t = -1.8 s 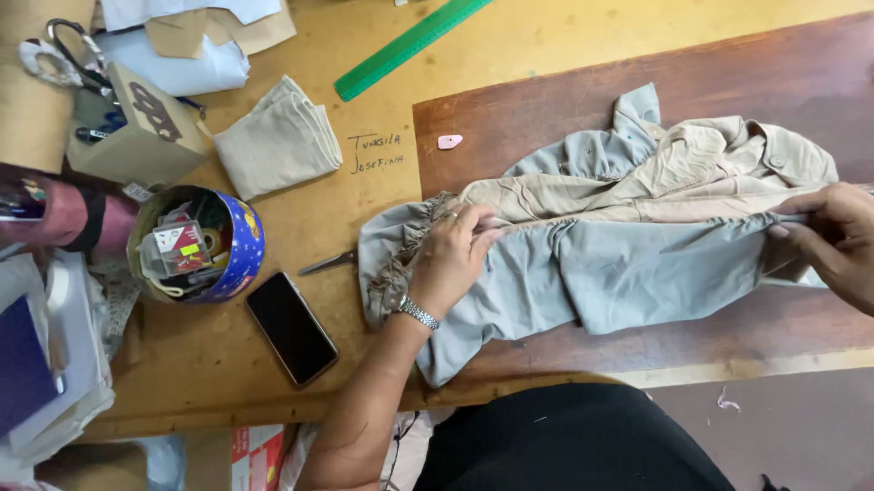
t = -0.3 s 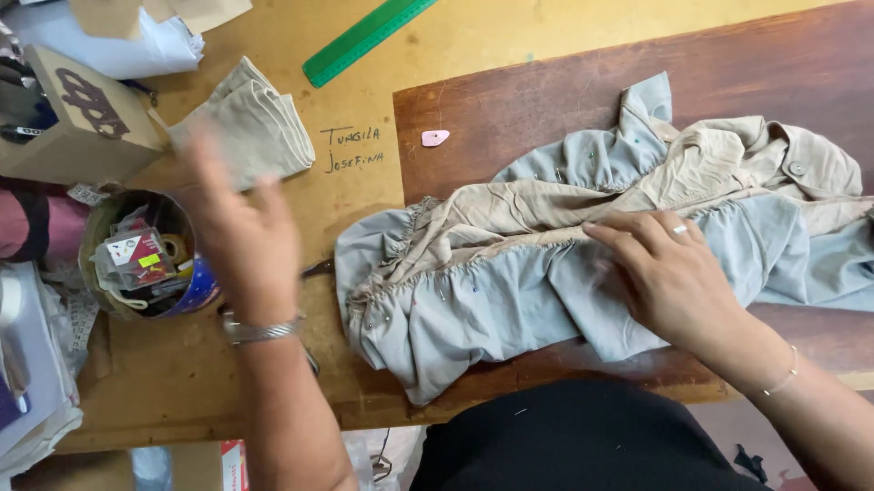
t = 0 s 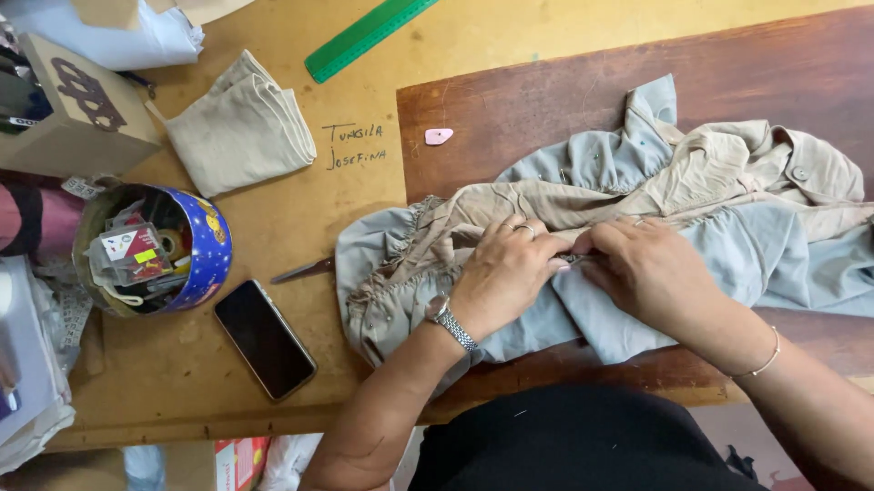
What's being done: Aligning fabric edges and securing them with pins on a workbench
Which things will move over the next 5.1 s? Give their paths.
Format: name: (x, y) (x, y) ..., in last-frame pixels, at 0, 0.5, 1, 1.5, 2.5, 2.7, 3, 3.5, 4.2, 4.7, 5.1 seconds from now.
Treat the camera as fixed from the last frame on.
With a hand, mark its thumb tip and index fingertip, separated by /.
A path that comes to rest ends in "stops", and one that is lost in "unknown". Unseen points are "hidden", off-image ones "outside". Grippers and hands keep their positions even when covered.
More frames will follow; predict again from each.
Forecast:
beige garment with gray-blue ruffle: (590, 235) (588, 232) (586, 229) (583, 235) (623, 242) (630, 237) (644, 231) (592, 237) (591, 235) (589, 230) (582, 231)
left hand: (567, 267)/(566, 251) (528, 268)/(516, 270) (492, 268)/(479, 245) (478, 283)/(492, 265) (680, 247)/(665, 224) (711, 249)/(687, 223) (713, 252)/(700, 238) (627, 271)/(631, 262) (516, 269)/(522, 260) (502, 280)/(485, 249) (483, 287)/(483, 275)
right hand: (582, 271)/(586, 253) (576, 253)/(582, 254) (552, 256)/(556, 234) (523, 269)/(531, 258) (709, 225)/(727, 198) (718, 232)/(732, 227) (737, 244)/(733, 199) (751, 231)/(745, 233) (783, 222)/(780, 216) (544, 270)/(541, 241) (519, 283)/(528, 272)

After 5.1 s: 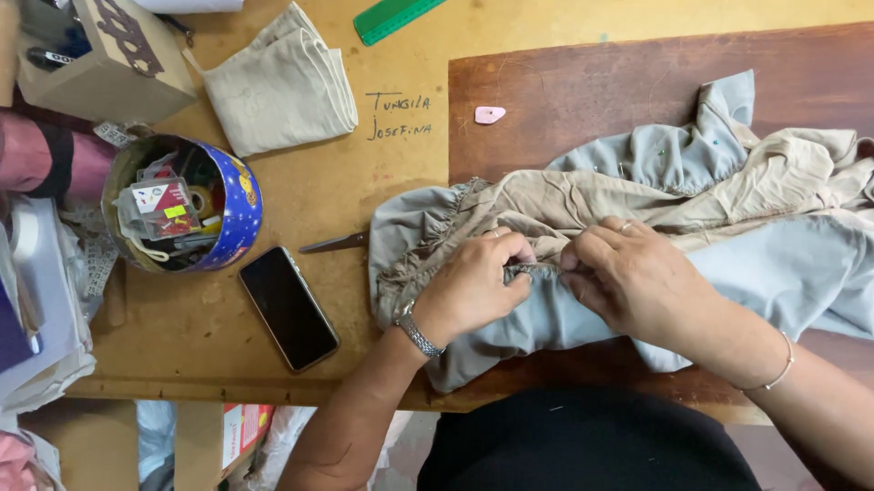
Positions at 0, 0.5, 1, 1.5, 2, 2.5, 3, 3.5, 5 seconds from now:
beige garment with gray-blue ruffle: (642, 232) (639, 236) (641, 236) (644, 237) (647, 236) (645, 235) (644, 236) (645, 236) (655, 247)
left hand: (526, 280)/(527, 267) (534, 289)/(542, 273) (539, 296)/(542, 276) (549, 303)/(550, 284) (561, 294)/(567, 284) (557, 295)/(562, 287) (556, 288)/(566, 288) (555, 286)/(571, 282) (566, 273)/(569, 267)
right hand: (565, 280)/(577, 270) (565, 299)/(572, 286) (561, 294)/(562, 283) (576, 299)/(573, 283) (575, 293)/(573, 275) (578, 291)/(577, 274) (583, 286)/(577, 270) (579, 297)/(568, 261) unknown

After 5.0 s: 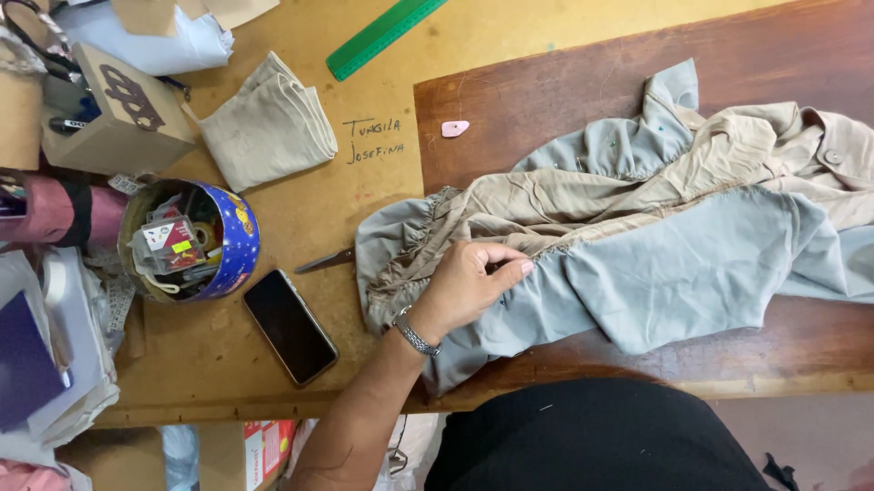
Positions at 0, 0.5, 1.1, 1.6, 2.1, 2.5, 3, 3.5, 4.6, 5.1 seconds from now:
beige garment with gray-blue ruffle: (608, 229) (612, 231) (608, 229) (605, 228) (605, 231) (604, 230) (604, 229) (616, 231) (619, 226) (635, 220)
left hand: (529, 263)/(534, 257) (510, 228)/(533, 258) (532, 270)/(530, 267) (528, 272)/(532, 257) (528, 278)/(534, 264) (527, 279)/(530, 262) (530, 279)/(534, 264) (528, 265)/(531, 243) (575, 258)/(566, 251) (563, 258)/(554, 251)

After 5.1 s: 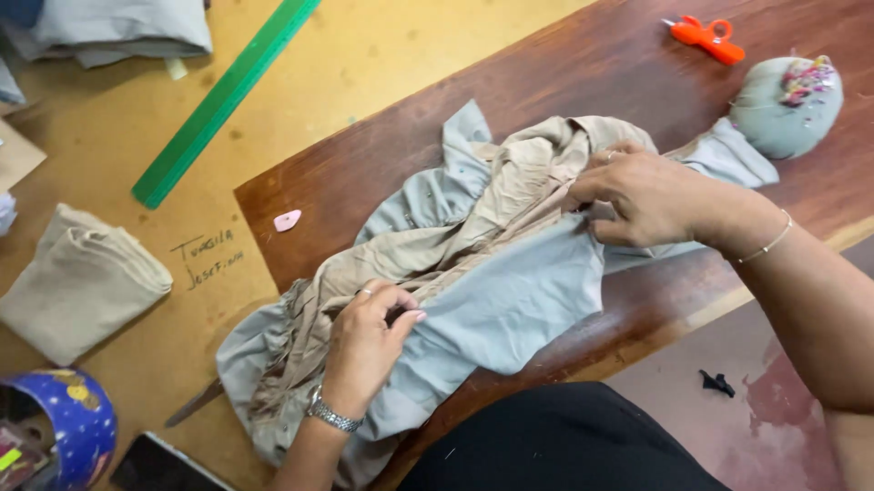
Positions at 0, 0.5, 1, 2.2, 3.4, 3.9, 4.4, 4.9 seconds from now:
beige garment with gray-blue ruffle: (471, 259) (481, 260) (483, 249) (454, 264) (447, 265) (453, 264) stops
left hand: (424, 315)/(412, 313) (586, 238)/(578, 221) (522, 254)/(518, 252) (448, 329)/(425, 293) (427, 339)/(413, 299) (423, 326)/(416, 301) (423, 324)/(425, 291) (425, 328)/(423, 295)
right hand: (594, 229)/(573, 220) (603, 232)/(593, 224) (601, 214)/(602, 213) (480, 308)/(481, 276) (438, 309)/(441, 296) (441, 310)/(447, 297) (448, 307)/(451, 290) (444, 309)/(442, 292)

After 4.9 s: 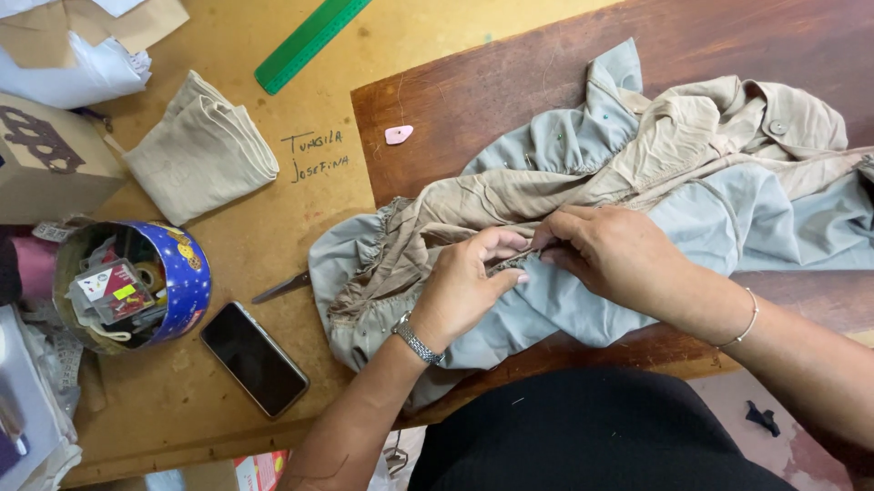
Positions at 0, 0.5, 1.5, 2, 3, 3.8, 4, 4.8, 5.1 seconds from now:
beige garment with gray-blue ruffle: (571, 218) (570, 218) (623, 220) (643, 222) (640, 230) (719, 241) (693, 232) (685, 211) (653, 222)
left hand: (522, 276)/(527, 242) (528, 281)/(528, 268) (614, 249)/(611, 219) (568, 267)/(580, 263) outside outside outside outside (861, 241)/outside
right hand: (545, 262)/(548, 244) (547, 261)/(547, 247) outside outside outside outside outside outside outside

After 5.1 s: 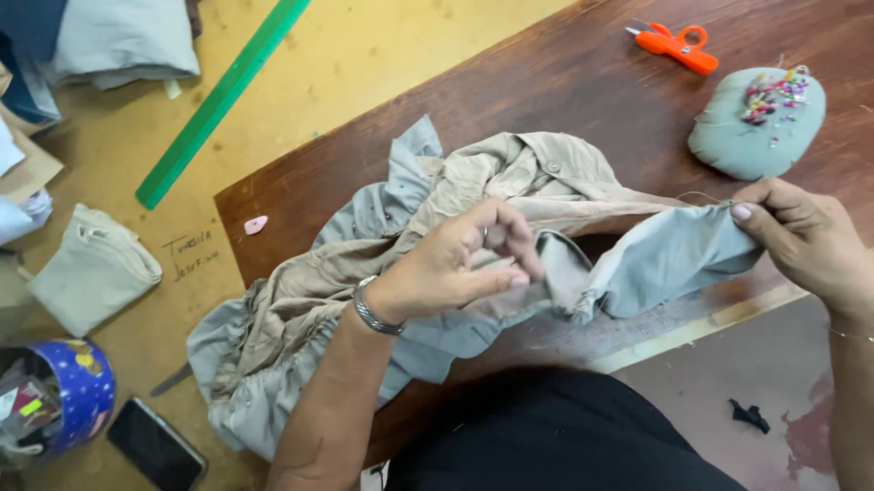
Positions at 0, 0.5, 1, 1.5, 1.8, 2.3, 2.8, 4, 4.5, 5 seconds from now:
beige garment with gray-blue ruffle: (444, 270) (442, 277) (426, 286) (427, 279) (413, 291) (419, 288) (401, 295) (401, 282) (385, 287) (387, 282)
left hand: (526, 275)/(523, 242) (522, 307)/(520, 301) (539, 307)/(532, 308) (411, 382)/(422, 364) (309, 336)/(305, 322) (440, 316)/(441, 315) (348, 371)/(351, 364) (405, 336)/(397, 339) (303, 325)/(294, 313) (320, 357)/(319, 348)
right hand: (735, 207)/(731, 217) (572, 295)/(565, 275) (632, 265)/(626, 257) (725, 269)/(717, 260) (609, 272)/(593, 248) (582, 300)/(586, 284) (529, 292)/(520, 282) (570, 261)/(569, 262) (433, 316)/(437, 280) (431, 304)/(423, 272)

